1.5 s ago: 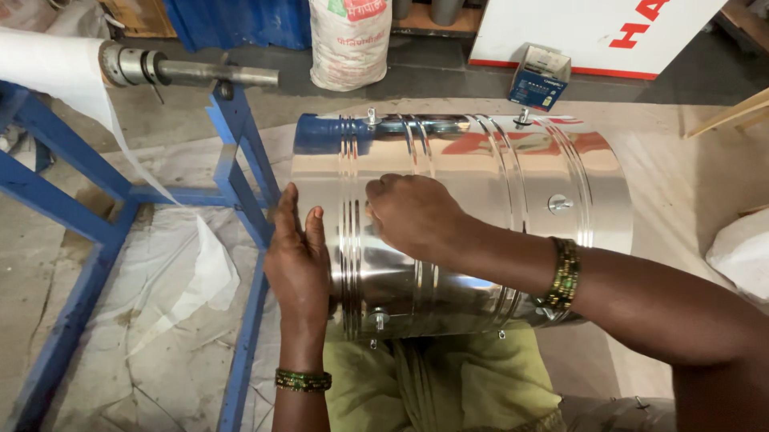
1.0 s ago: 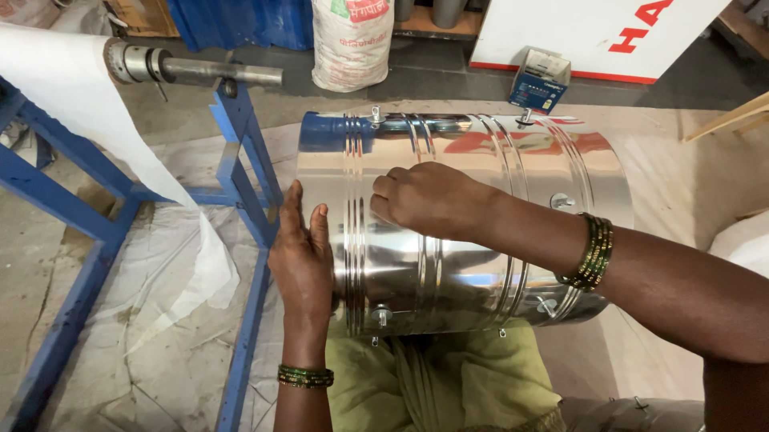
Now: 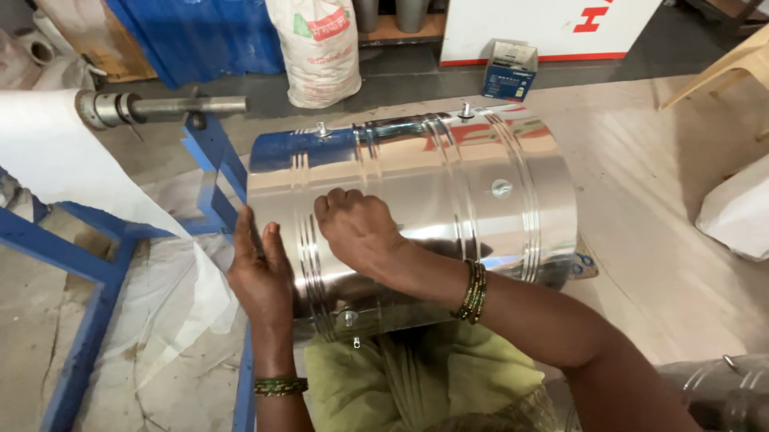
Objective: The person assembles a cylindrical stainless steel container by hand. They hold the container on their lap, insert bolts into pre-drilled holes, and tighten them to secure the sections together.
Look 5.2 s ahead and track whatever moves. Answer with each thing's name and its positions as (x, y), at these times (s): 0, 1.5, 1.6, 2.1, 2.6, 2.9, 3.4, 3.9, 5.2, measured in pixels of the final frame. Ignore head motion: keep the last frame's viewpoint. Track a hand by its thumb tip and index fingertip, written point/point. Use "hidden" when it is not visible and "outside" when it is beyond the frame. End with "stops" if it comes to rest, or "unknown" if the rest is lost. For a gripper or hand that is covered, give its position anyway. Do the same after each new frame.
left hand: (270, 226)/(241, 208) (287, 333)/(278, 323) (279, 322)/(268, 308) (265, 296)/(283, 306) (267, 301)/(285, 317) (268, 300)/(285, 315) (278, 303)/(292, 311) (282, 303)/(295, 313) (317, 255)/(328, 240)
right hand: (345, 225)/(342, 214) (504, 188)/(522, 186) (503, 173)/(516, 187) (524, 194)/(516, 173) (498, 198)/(523, 185) (471, 189)/(485, 176) (347, 216)/(332, 210) (336, 227)/(355, 207) (342, 217)/(329, 207)

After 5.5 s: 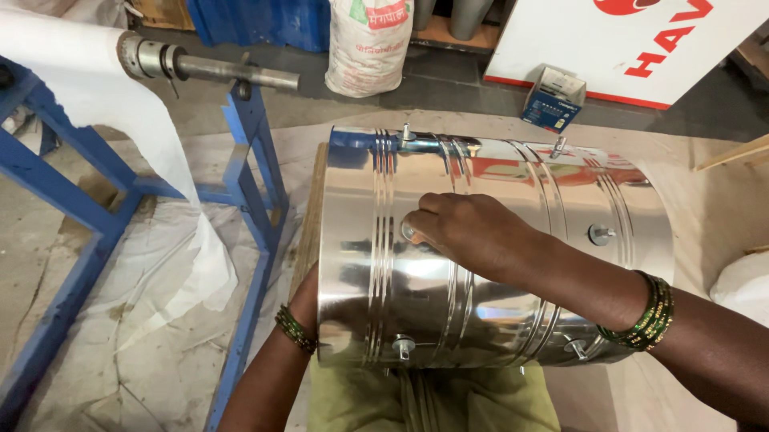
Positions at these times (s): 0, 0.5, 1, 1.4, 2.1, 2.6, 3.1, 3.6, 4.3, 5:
left hand: (367, 274)/(383, 264) (363, 266)/(381, 259) (352, 251)/(370, 244) (347, 247)/(367, 241) (349, 243)/(372, 239) (360, 240)/(384, 239) (385, 247)/(406, 248) (336, 193)/(359, 198) (359, 176)/(333, 166) (323, 297)/(328, 301)
right hand: (422, 241)/(417, 225) (417, 239)/(420, 224) (427, 234)/(417, 224) (432, 234)/(420, 227) (422, 234)/(428, 228) (408, 247)/(413, 232) (418, 246)/(439, 235) (445, 238)/(459, 235) (657, 198)/(645, 208) (664, 314)/(639, 324)

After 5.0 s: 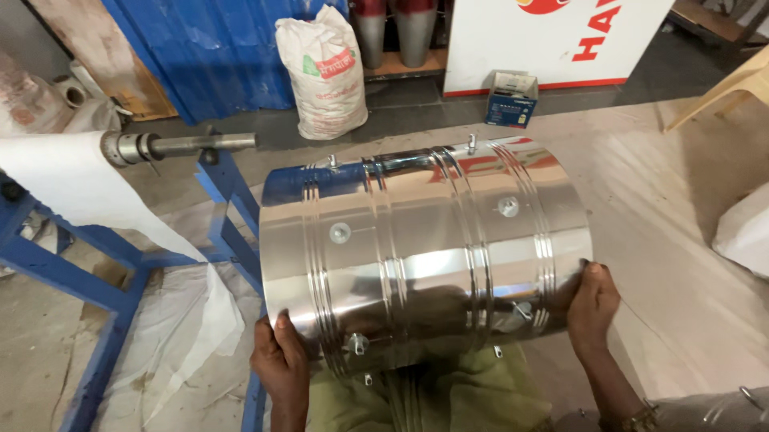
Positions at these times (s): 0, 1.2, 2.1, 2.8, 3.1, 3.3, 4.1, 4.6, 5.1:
ribbed stainless steel cylinder with fitted bolts: (425, 254) (410, 258) (400, 257) (422, 251) (431, 252) (437, 251) (436, 253) (434, 250) (427, 254)
left hand: (282, 320)/(289, 324) (271, 281)/(276, 271) (276, 297)/(285, 293) (322, 282)/(332, 276) (331, 276)/(347, 274) (338, 276)/(356, 276) (337, 274)/(356, 274) (333, 269)/(348, 265) (282, 256)/(294, 253)
right hand: (594, 269)/(580, 284) (516, 228)/(516, 214) (511, 228)/(519, 219) (360, 254)/(343, 248) (354, 258)/(354, 251) (338, 258)/(356, 256) (361, 258)/(357, 252) (343, 251)/(360, 252) (406, 232)/(418, 234)

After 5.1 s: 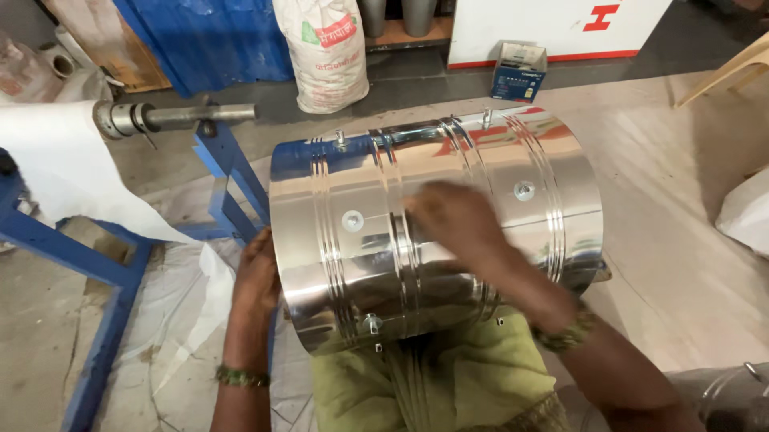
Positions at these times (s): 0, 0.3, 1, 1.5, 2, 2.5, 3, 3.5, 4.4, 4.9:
ribbed stainless steel cylinder with fitted bolts: (433, 228) (430, 225) (431, 230) (431, 226) (428, 225) (414, 223) (411, 224) (411, 225) (431, 222) (435, 224)
left hand: (285, 229)/(297, 226) (245, 216)/(266, 213) (270, 300)/(285, 319) (284, 323)/(293, 343) (274, 285)/(259, 270) (283, 276)/(285, 275) (286, 281)/(291, 282) (285, 283)/(289, 283) (321, 252)/(322, 241) (328, 241)/(347, 247)
right hand: (413, 205)/(426, 208) (581, 155)/(596, 147) (608, 243)/(592, 257) (597, 276)/(585, 292) (547, 228)/(546, 202) (540, 213)/(522, 197) (512, 195)/(537, 209) (527, 210)/(525, 197) (380, 225)/(353, 215) (362, 227)/(361, 219)

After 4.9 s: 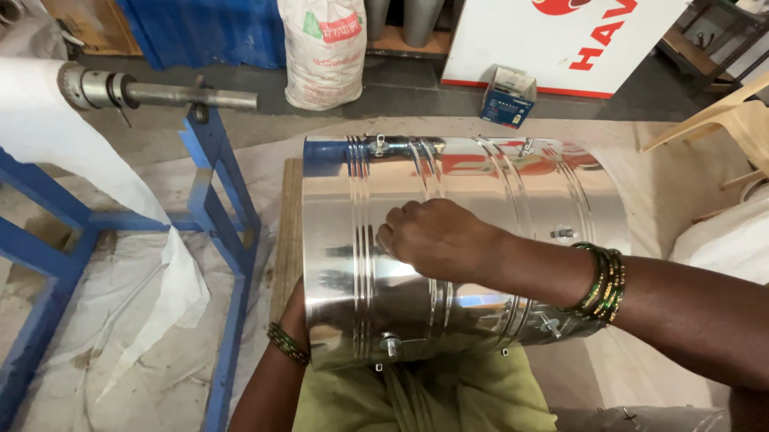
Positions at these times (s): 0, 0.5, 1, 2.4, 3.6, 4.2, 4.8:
ribbed stainless steel cylinder with fitted bolts: (461, 247) (462, 248) (456, 248) (446, 248) (444, 252) (441, 251) (453, 252)
left hand: (333, 250)/(352, 258) (330, 248)/(349, 252) (328, 245)/(349, 251) (252, 211)/(263, 206) (297, 338)/(303, 338) (306, 319)/(308, 321) (308, 317)/(306, 315)
right hand: (403, 246)/(402, 236) (409, 248)/(404, 238) (407, 244)/(409, 237) (592, 174)/(609, 162) (616, 299)/(599, 309) (612, 272)/(618, 247) (590, 258)/(563, 236)

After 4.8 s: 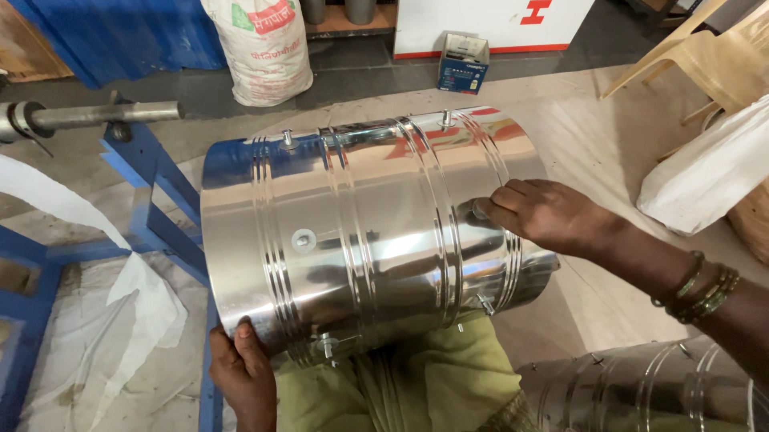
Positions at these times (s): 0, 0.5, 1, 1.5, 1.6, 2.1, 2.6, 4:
left hand: (241, 324)/(244, 322) (243, 327)/(245, 327) (243, 327)/(247, 328) (245, 326)/(256, 332) stops
right hand: (512, 219)/(482, 201) (480, 201)/(500, 217) (510, 211)/(491, 198) (472, 212)/(483, 202) (434, 214)/(448, 206) (318, 242)/(313, 235) (295, 238)/(320, 243) (310, 246)/(317, 244)

